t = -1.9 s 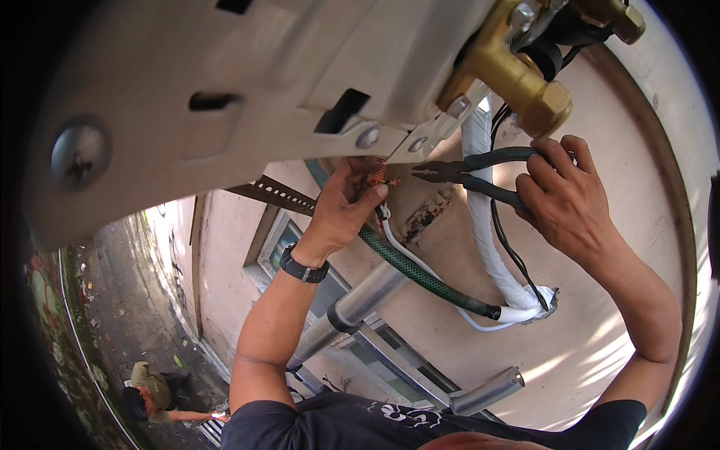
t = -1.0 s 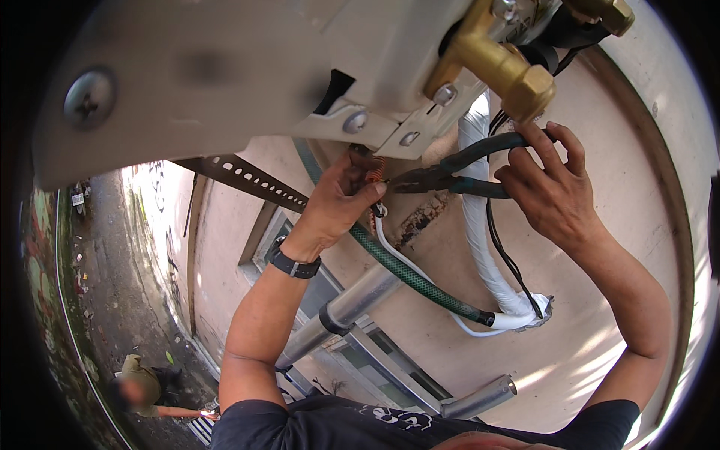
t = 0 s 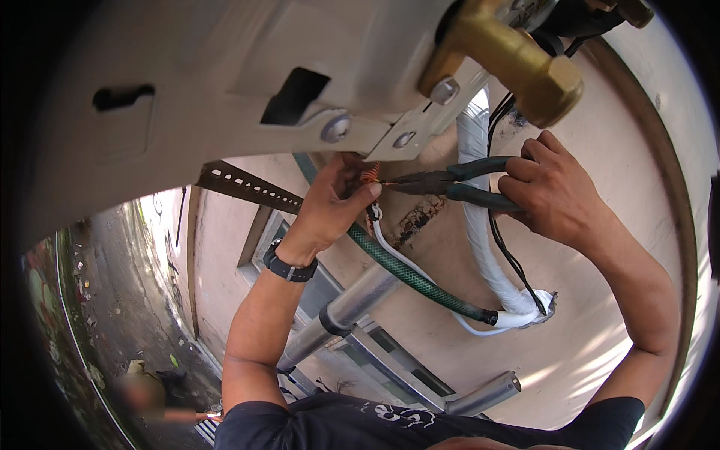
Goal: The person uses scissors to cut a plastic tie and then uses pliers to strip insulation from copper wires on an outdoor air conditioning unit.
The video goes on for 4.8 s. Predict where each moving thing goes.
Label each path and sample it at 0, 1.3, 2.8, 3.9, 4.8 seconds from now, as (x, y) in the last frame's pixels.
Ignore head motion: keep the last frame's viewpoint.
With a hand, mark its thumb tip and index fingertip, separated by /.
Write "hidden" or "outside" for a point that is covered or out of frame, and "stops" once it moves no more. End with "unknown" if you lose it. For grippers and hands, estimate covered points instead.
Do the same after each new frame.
green-handled pliers: (448, 182) (441, 172) (454, 193) (472, 197) (379, 345)
orange corrugated conduit with wires: (370, 174) (368, 174) (372, 176) (372, 178) (351, 143)
left hand: (378, 186)/(371, 161) (377, 185)/(371, 156) (383, 189)/(369, 166) (366, 179)/(369, 156) (350, 167)/(355, 153)
right hand: (503, 206)/(518, 195) (514, 177)/(521, 180) (495, 230)/(508, 222) (520, 247)/(531, 230) (409, 386)/(393, 378)

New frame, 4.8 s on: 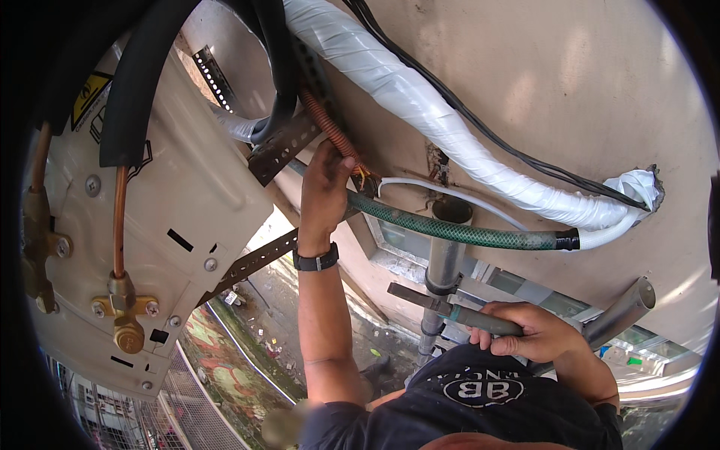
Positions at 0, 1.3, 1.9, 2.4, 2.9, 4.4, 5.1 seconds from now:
green-handled pliers: (454, 313) (411, 187) (405, 182) (398, 177) (406, 177) (392, 179) (401, 187)
orange corrugated conduit with wires: (336, 137) (343, 135) (342, 133) (343, 132) (339, 139) (366, 128) (351, 129)
left hand: (352, 157)/(351, 139) (360, 156)/(358, 135) (359, 156)/(359, 138) (358, 150)/(357, 126) (343, 157)/(351, 134) (360, 139)/(361, 113) (355, 143)/(360, 119)
right hand: (490, 351)/(481, 341) (494, 214)/(495, 193) (480, 200)/(478, 178) (484, 203)/(481, 178) (477, 217)/(494, 176) (440, 230)/(444, 182) (454, 265)/(456, 199)

